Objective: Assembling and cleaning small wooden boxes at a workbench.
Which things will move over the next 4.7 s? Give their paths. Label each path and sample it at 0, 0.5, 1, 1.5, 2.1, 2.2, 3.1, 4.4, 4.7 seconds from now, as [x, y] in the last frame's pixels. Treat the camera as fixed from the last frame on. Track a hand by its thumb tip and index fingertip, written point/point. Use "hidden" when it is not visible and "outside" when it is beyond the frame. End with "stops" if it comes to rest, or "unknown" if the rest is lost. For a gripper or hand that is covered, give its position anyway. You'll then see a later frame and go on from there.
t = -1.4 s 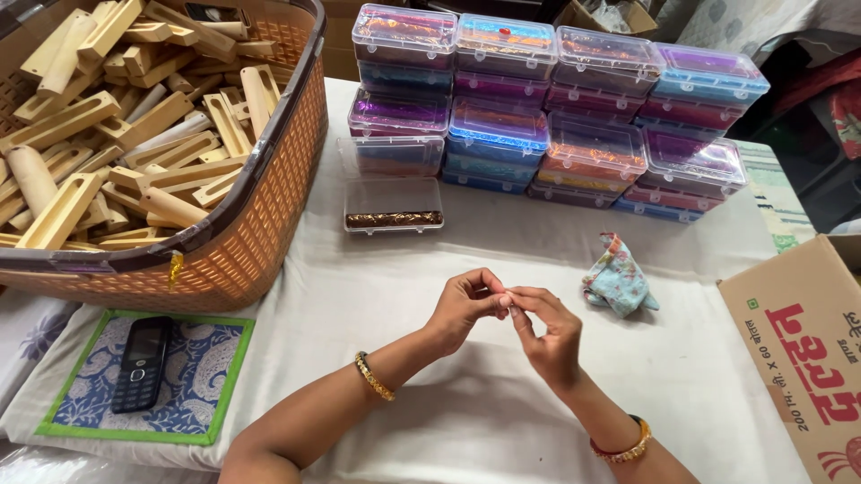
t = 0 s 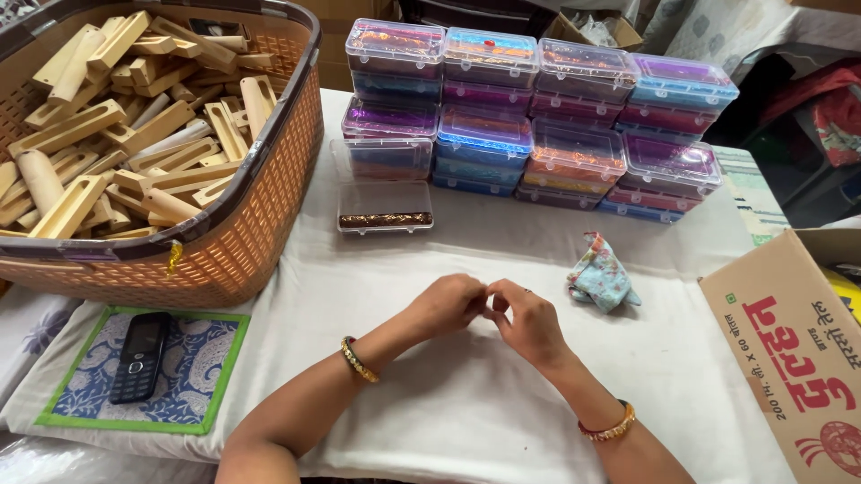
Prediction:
slotted wooden box: [67, 129] [67, 129] [67, 129] [67, 129] hidden hidden outside [492, 280] [503, 265]
slotted wooden box: hidden hidden hidden hidden hidden hidden outside [474, 265] [468, 261]
left hand: [486, 311]/[475, 306] [218, 223]/[259, 246] [163, 145]/[158, 140] [118, 91]/[117, 60] [93, 133]/[92, 88] [120, 135]/[132, 109] outside [478, 277]/[474, 252] [485, 290]/[482, 253]
right hand: [494, 312]/[491, 296] [485, 311]/[483, 284] [484, 312]/[476, 295] [486, 313]/[479, 303] [491, 328]/[486, 317] [489, 325]/[484, 316] [486, 315]/[483, 308] [475, 334]/[484, 281] [490, 329]/[500, 291]

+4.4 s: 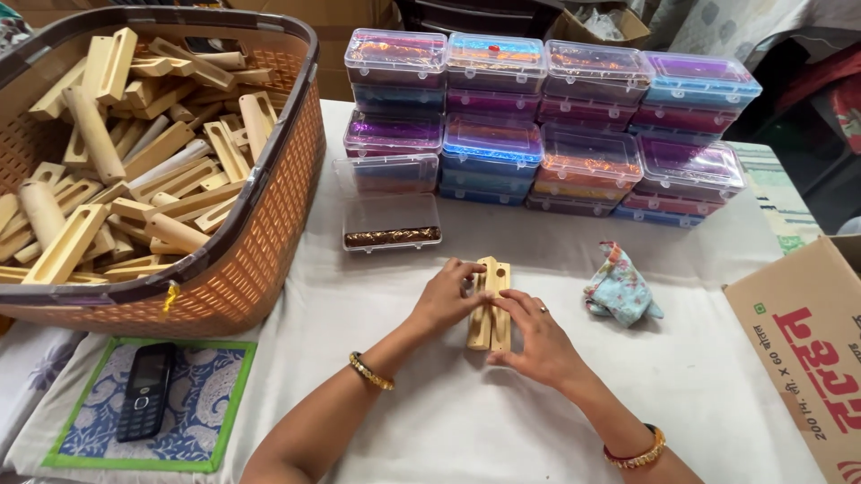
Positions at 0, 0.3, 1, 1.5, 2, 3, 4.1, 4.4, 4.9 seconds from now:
slotted wooden box: [500, 309] [511, 296] [511, 288] [511, 288] [511, 288] [511, 292] [535, 312] [523, 315] [539, 309]
slotted wooden box: [480, 304] [475, 309] [468, 319] [455, 287] stops
light blue floral cloth: [620, 288] [620, 288] [618, 271] [557, 316] [500, 299] [545, 283] [505, 312] [512, 308] [502, 319]
left hand: [487, 293]/[482, 268] [495, 308]/[490, 269] [496, 298]/[492, 269] [495, 281]/[535, 284] [503, 289]/[518, 281] [516, 345]/[535, 315] [493, 316]/[505, 257] [495, 323]/[503, 258] [491, 326]/[503, 255]
right hand: [487, 356]/[493, 299] [502, 350]/[510, 309] [623, 289]/[631, 275] [597, 289]/[583, 278] [515, 323]/[517, 302] [561, 286]/[550, 260] [530, 315]/[507, 303] [528, 323]/[508, 304] [516, 321]/[492, 305]

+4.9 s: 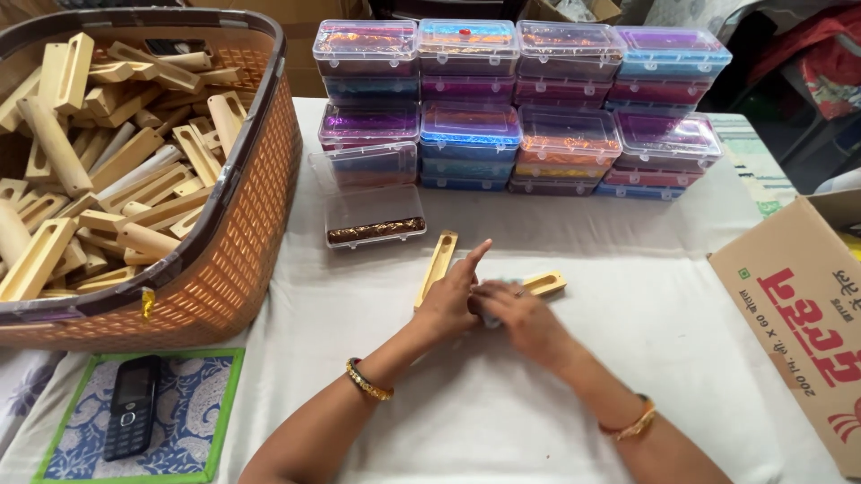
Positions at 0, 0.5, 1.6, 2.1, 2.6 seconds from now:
light blue floral cloth: [491, 307] [504, 294] [543, 259] [510, 291] [506, 295]
left hand: [480, 315]/[487, 242] [493, 317]/[497, 256] stops
right hand: [505, 308]/[479, 293] [520, 304]/[503, 279] [552, 276]/[538, 245] [531, 299]/[506, 274] [525, 298]/[501, 274]

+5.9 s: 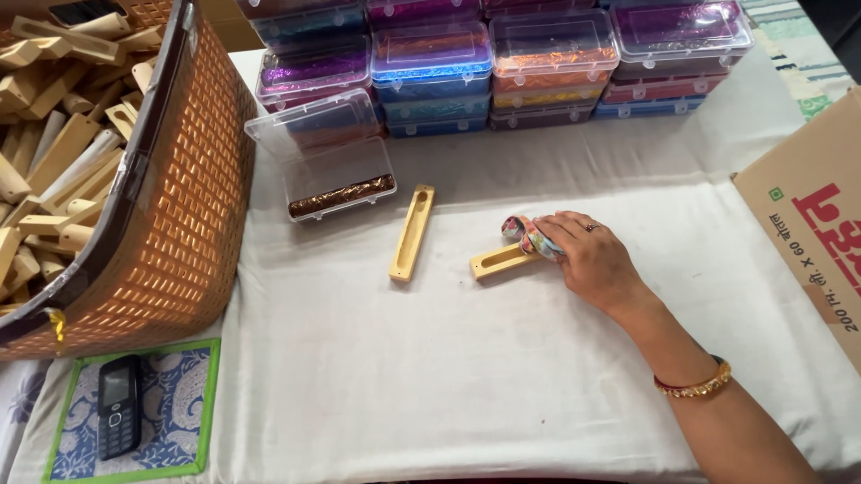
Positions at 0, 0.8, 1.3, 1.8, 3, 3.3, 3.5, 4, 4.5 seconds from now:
slotted wooden box: [514, 257] [514, 257] [514, 257] [525, 247] hidden hidden hidden [503, 224] [516, 231]
light blue floral cloth: [533, 237] [534, 237] [534, 237] [536, 222] [518, 247] [528, 235] [524, 235] [491, 264] [485, 268]
right hand: [562, 254]/[542, 222] [560, 254]/[541, 222] [559, 255]/[543, 222] [567, 237]/[543, 206] [548, 234]/[542, 199] [575, 207]/[548, 193] [572, 208]/[542, 199] [496, 269]/[490, 218] [503, 277]/[476, 238]

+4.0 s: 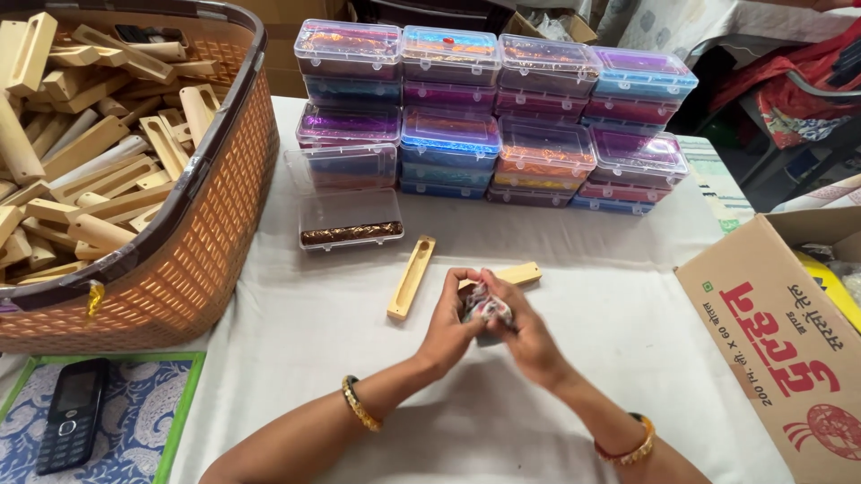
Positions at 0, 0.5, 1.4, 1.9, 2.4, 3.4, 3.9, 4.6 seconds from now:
slotted wooden box: [500, 278] [505, 288] [501, 300] [512, 300] [519, 299] [521, 301] [519, 294] [494, 309]
light blue floral cloth: [487, 312] [475, 318] [523, 291] [495, 308] [485, 320] [570, 288] [558, 289] [500, 308]
left hand: [488, 318]/[480, 279] [468, 309]/[474, 260] [478, 321]/[478, 264] [476, 320]/[478, 253] [475, 315]/[478, 268] [486, 309]/[481, 286] [477, 305]/[499, 283] [494, 317]/[503, 299]
right hand: [491, 317]/[489, 272] [489, 329]/[471, 290] [532, 302]/[519, 274] [519, 309]/[492, 284] [509, 319]/[480, 294] [581, 301]/[556, 271] [549, 292]/[543, 275] [508, 318]/[491, 289]

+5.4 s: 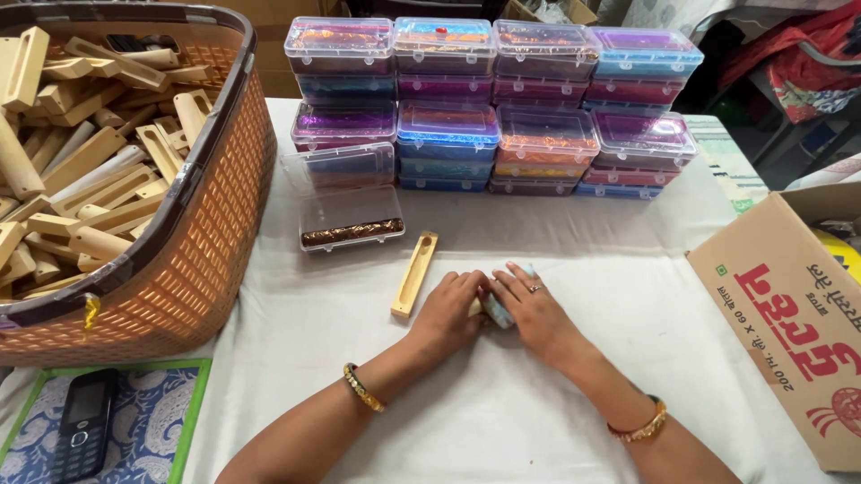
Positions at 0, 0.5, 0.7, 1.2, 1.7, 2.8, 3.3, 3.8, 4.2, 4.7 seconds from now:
slotted wooden box: [484, 302] [493, 299] [499, 296] [509, 305] [508, 305] [502, 295] [506, 293] [518, 290] [521, 288] [508, 299]
light blue floral cloth: [500, 305] [543, 268] [483, 321] [491, 302] [541, 285] [517, 297] [512, 301] [491, 319] [490, 323] [521, 293]
left hand: [486, 321]/[486, 290] [474, 326]/[487, 264] [468, 325]/[483, 254] [477, 322]/[488, 254] [478, 326]/[485, 254] [482, 315]/[478, 297] [485, 323]/[483, 286] [482, 326]/[489, 273] [489, 327]/[490, 272] [491, 326]/[491, 266]
right hand: [513, 308]/[494, 277] [552, 283]/[531, 252] [496, 326]/[473, 301] [516, 303]/[496, 272] [552, 297]/[533, 284] [530, 294]/[514, 282] [533, 295]/[514, 284] [510, 312]/[496, 301] [513, 316]/[494, 304] [541, 296]/[523, 276]

